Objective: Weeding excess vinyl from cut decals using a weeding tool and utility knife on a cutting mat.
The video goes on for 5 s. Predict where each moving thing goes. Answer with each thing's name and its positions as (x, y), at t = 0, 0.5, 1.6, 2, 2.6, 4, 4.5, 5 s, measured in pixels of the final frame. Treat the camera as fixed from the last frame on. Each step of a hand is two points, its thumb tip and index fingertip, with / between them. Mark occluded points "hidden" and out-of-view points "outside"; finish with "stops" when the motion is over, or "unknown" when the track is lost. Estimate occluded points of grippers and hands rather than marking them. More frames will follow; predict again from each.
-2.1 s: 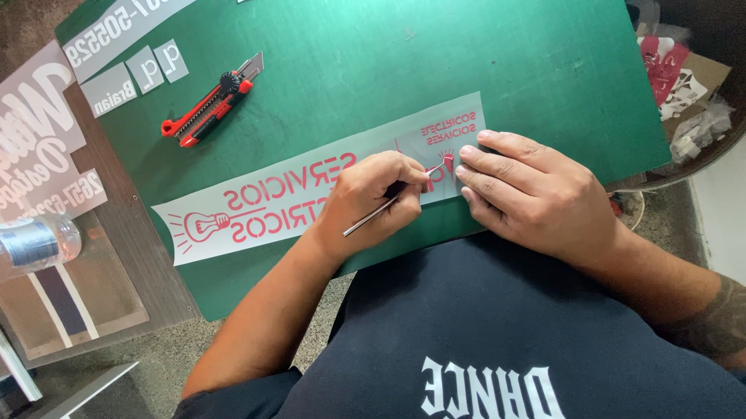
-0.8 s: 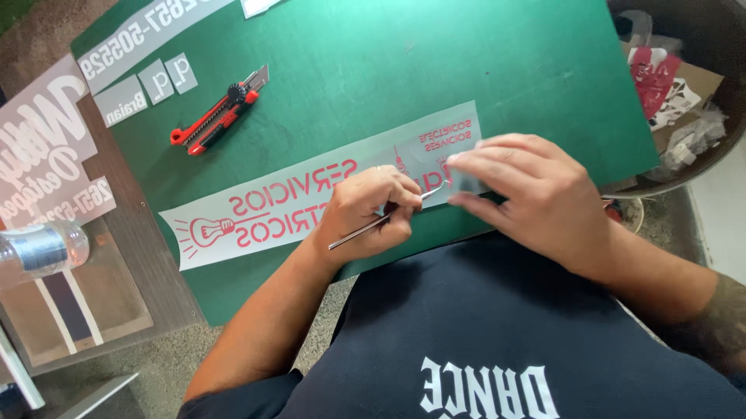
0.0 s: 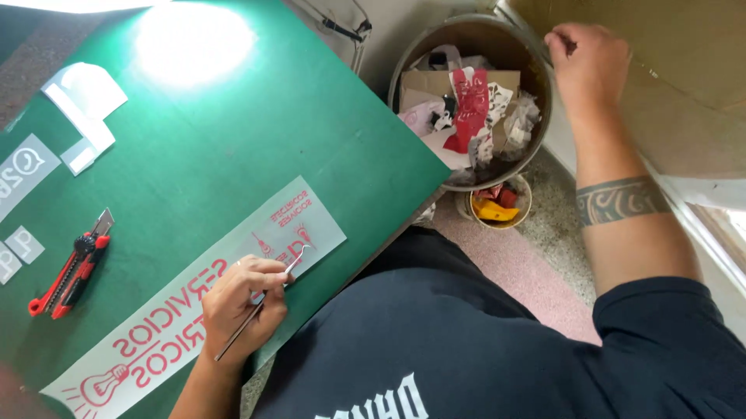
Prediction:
metal weeding tool: (261, 303) (252, 311) (245, 303) (244, 292) (240, 296) hidden hidden outside
left hand: (277, 281)/(281, 285) (280, 278)/(285, 280) (278, 271)/(283, 274) (280, 266)/(287, 261) (276, 270)/(283, 263) outside outside outside
right hand: (549, 35)/(550, 32) (552, 28)/(558, 20) (322, 268)/(311, 243) (324, 265)/(312, 243) (324, 263)/(311, 243) (521, 60)/(519, 56) (553, 33)/(553, 27) unknown

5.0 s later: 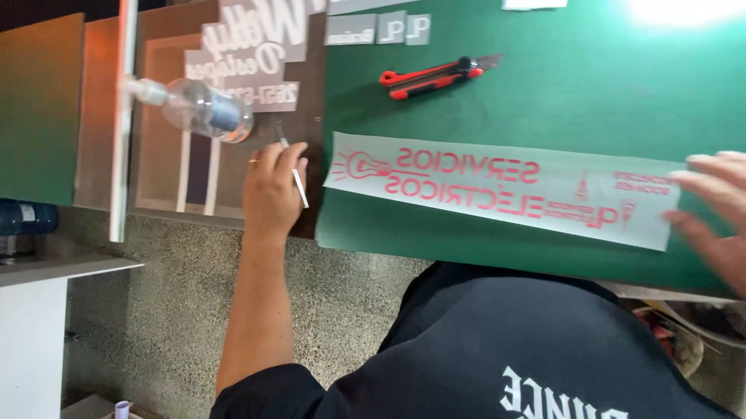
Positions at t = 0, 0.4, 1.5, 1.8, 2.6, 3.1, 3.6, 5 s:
metal weeding tool: (294, 172) (304, 157) (319, 149) stops
red and black utility knife: (437, 77) (437, 77) (442, 76) (442, 80) (510, 179) (511, 181) (497, 180) (471, 189)
red 'Servicios Eléctricos' decal strip: (495, 186) (491, 187) (625, 171) (627, 175) (627, 175) (627, 175) (627, 175) (638, 168)
left hand: (302, 158)/(302, 144) (294, 157)/(312, 127) (437, 111)/(451, 65) (430, 94)/(452, 60) (485, 189)/(532, 176) (484, 192)/(533, 180) (470, 192)/(517, 179) (445, 211)/(485, 185)

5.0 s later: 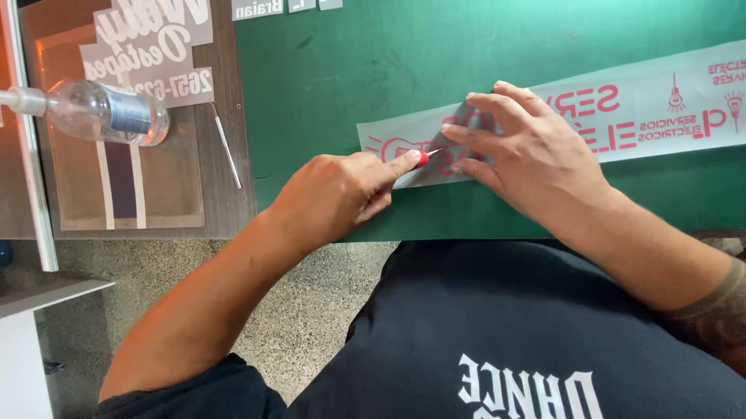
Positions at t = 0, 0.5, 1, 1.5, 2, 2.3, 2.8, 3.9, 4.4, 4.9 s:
red and black utility knife: (408, 162) (408, 172) (420, 186) (432, 188) (434, 218) (385, 245) (455, 150) (463, 159) (450, 161) (435, 164)
red 'Servicios Eléctricos' decal strip: (559, 121) (573, 131) (573, 131) (573, 131) (573, 131) (595, 121) (610, 117) (600, 121) stops
left hand: (381, 190)/(415, 157) (388, 205)/(415, 164) (418, 223)/(416, 172) (441, 235)/(426, 182) (447, 264)/(426, 212) (386, 271)/(375, 219) (416, 178)/(451, 146) (433, 182)/(476, 154) (411, 182)/(458, 157) (397, 187)/(439, 164)
right hand: (459, 163)/(447, 132) (458, 166)/(448, 131) (457, 167)/(450, 127) (458, 166)/(455, 125) (460, 168)/(458, 125) (483, 180)/(469, 144) (499, 208)/(512, 175) (498, 190)/(511, 150) (496, 191)/(510, 151) (486, 201)/(490, 145)

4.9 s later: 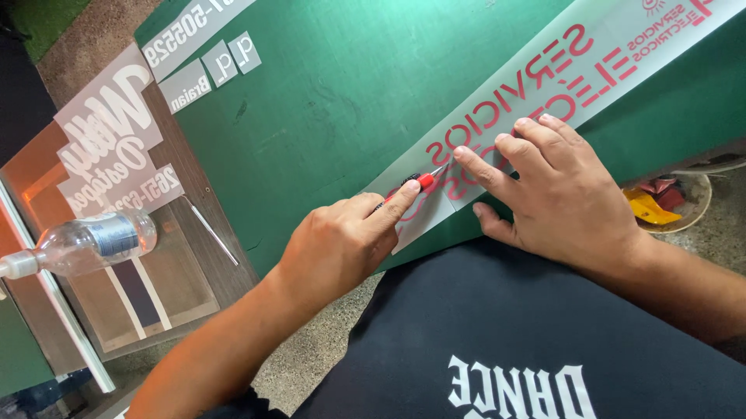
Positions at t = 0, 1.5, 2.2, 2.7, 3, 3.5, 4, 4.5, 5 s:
red and black utility knife: (411, 187) (392, 134) (364, 135) (441, 120) (443, 124) (449, 123) (447, 122) (448, 123) (355, 228)
red 'Servicios Eléctricos' decal strip: (557, 90) (542, 85) (552, 89) (547, 90) (567, 98) stops
left hand: (384, 222)/(414, 188) (350, 117)/(389, 132) (339, 134)/(361, 120) (426, 118)/(449, 109) (426, 120)/(452, 112) (423, 108)/(460, 111) (420, 106)/(463, 111) (414, 102)/(460, 110) (344, 214)/(348, 212)
right hand: (477, 204)/(459, 150) (469, 205)/(447, 173) (493, 204)/(486, 160) (491, 204)/(486, 163) (492, 204)/(486, 164) (490, 202)/(484, 163) (491, 203)/(484, 164) (493, 204)/(486, 165) (499, 208)/(492, 166)

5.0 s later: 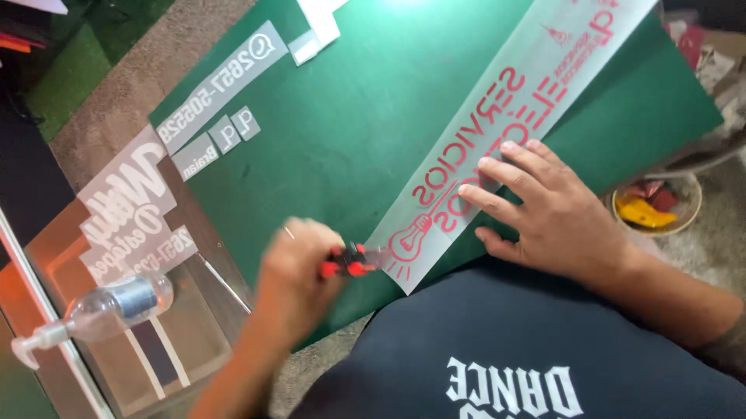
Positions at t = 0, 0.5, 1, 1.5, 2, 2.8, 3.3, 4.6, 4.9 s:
red and black utility knife: (347, 261) (365, 241) (218, 296) (231, 249) (239, 351) (446, 207) (449, 199) (458, 169) (454, 179)
red 'Servicios Eléctricos' decal strip: (513, 130) (495, 136) (488, 153) (494, 149) (533, 126) (448, 140) stops
red light bulb decal piece: hidden (414, 239) (239, 266) (247, 224) (241, 227) stops
left hand: (336, 249)/(339, 247) (385, 255)/(364, 258) (247, 281)/(232, 297) (247, 249)/(230, 262) (253, 328)/(258, 333) (445, 239)/(433, 207) (440, 243)/(439, 203) (443, 227)/(455, 172) (438, 237)/(451, 181)
right hand: (475, 227)/(462, 191) (478, 157)/(449, 154) (470, 154)/(448, 151) (455, 154)/(436, 150) (681, 46)/(662, 31) (594, 137)/(587, 118) (527, 109)/(499, 91) (496, 127)/(451, 109) (496, 128)/(455, 110)

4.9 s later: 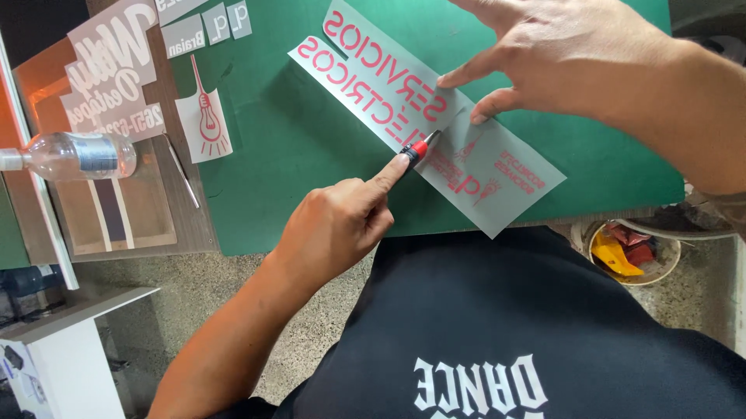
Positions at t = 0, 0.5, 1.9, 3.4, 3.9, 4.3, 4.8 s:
red and black utility knife: (409, 157) (403, 168) (389, 181) (318, 90) (229, 130) (208, 148) (240, 142)
red 'Servicios Eléctricos' decal strip: (420, 113) (420, 113) (420, 113) (224, 104) (96, 139) stops
red light bulb decal piece: (206, 123) (206, 123) (206, 123) (206, 123) (195, 114) (204, 86) (242, 88)
square decal piece with small red logos: hidden hidden hidden (513, 130) (478, 131) stops
left hand: (375, 205)/(403, 158) (372, 212)/(396, 164) (361, 229)/(382, 183) (324, 113)/(288, 109) (238, 139)/(209, 152) (177, 106)/(178, 121) (236, 119)/(216, 121)
right hand: (471, 122)/(442, 87) (470, 123)/(441, 87) (469, 118)/(446, 85) (524, 201)/(516, 143) (470, 189)/(467, 148) (348, 204)/(326, 147) (410, 213)/(400, 162)

